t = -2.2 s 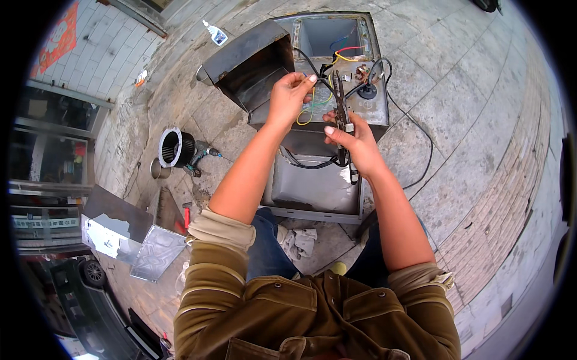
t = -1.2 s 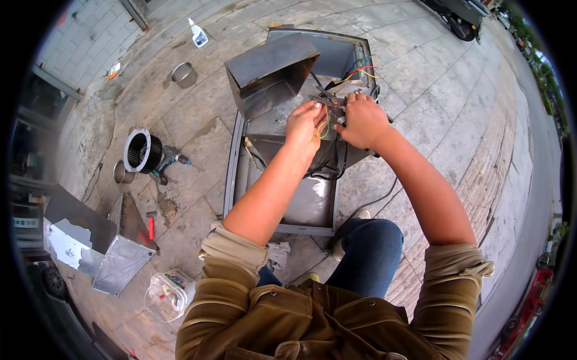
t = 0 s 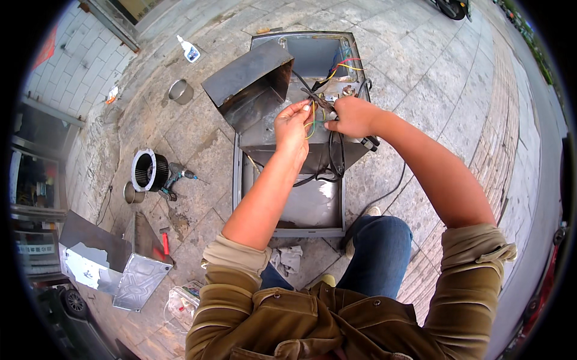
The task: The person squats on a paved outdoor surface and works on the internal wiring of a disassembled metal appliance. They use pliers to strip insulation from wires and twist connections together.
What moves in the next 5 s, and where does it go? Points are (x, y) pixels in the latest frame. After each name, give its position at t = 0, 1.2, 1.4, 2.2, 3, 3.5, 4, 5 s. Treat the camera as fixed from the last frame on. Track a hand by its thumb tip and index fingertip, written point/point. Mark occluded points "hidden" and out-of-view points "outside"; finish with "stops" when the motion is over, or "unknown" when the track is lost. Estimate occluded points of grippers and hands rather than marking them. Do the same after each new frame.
black-handled wire stripping pliers: (330, 109) (416, 121) (432, 158) (357, 147) (357, 147) (357, 147) (357, 147) (357, 116)
black cable with yellow-green and coloured wire ends: (313, 112) (306, 109) (311, 107) (309, 106) (311, 102) (309, 95) (308, 99) (300, 116)
left hand: (307, 105)/(307, 103) (298, 107)/(301, 103) (302, 104)/(304, 100) (308, 100)/(310, 98) (300, 90)/(302, 92) (299, 79)/(303, 82) (298, 85)/(301, 89) (296, 106)/(298, 110)
right hand: (329, 127)/(343, 122) (397, 125)/(405, 123) (419, 165)/(438, 146) (312, 109)/(314, 96) (314, 84)/(313, 85) (312, 71)/(311, 75) (310, 74)/(311, 75) (361, 143)/(374, 111)

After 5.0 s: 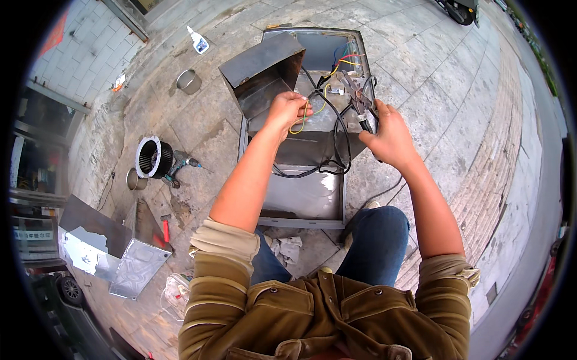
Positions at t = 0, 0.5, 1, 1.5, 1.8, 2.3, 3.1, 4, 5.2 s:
black-handled wire stripping pliers: (362, 108) (339, 99) (339, 99) (337, 100) (343, 99) (373, 101) (423, 108) (333, 90) (332, 92)
black cable with yellow-green and coloured wire ends: (308, 106) (316, 106) (321, 110) (321, 110) (316, 107) (317, 110) (308, 109) (309, 103) (313, 105)
left hand: (306, 96)/(307, 101) (320, 96)/(323, 99) (322, 98)/(325, 100) (322, 97)/(326, 97) (318, 98)/(322, 96) (319, 101)/(321, 103) (311, 102)/(318, 101) (308, 89)/(309, 89) (308, 90)/(311, 92)
right hand: (365, 133)/(378, 104) (349, 118)/(361, 92) (349, 115)/(354, 86) (347, 121)/(357, 107) (348, 117)/(357, 99) (342, 119)/(343, 83) (407, 124)/(420, 114) (350, 106)/(340, 75) (341, 107)/(336, 77)

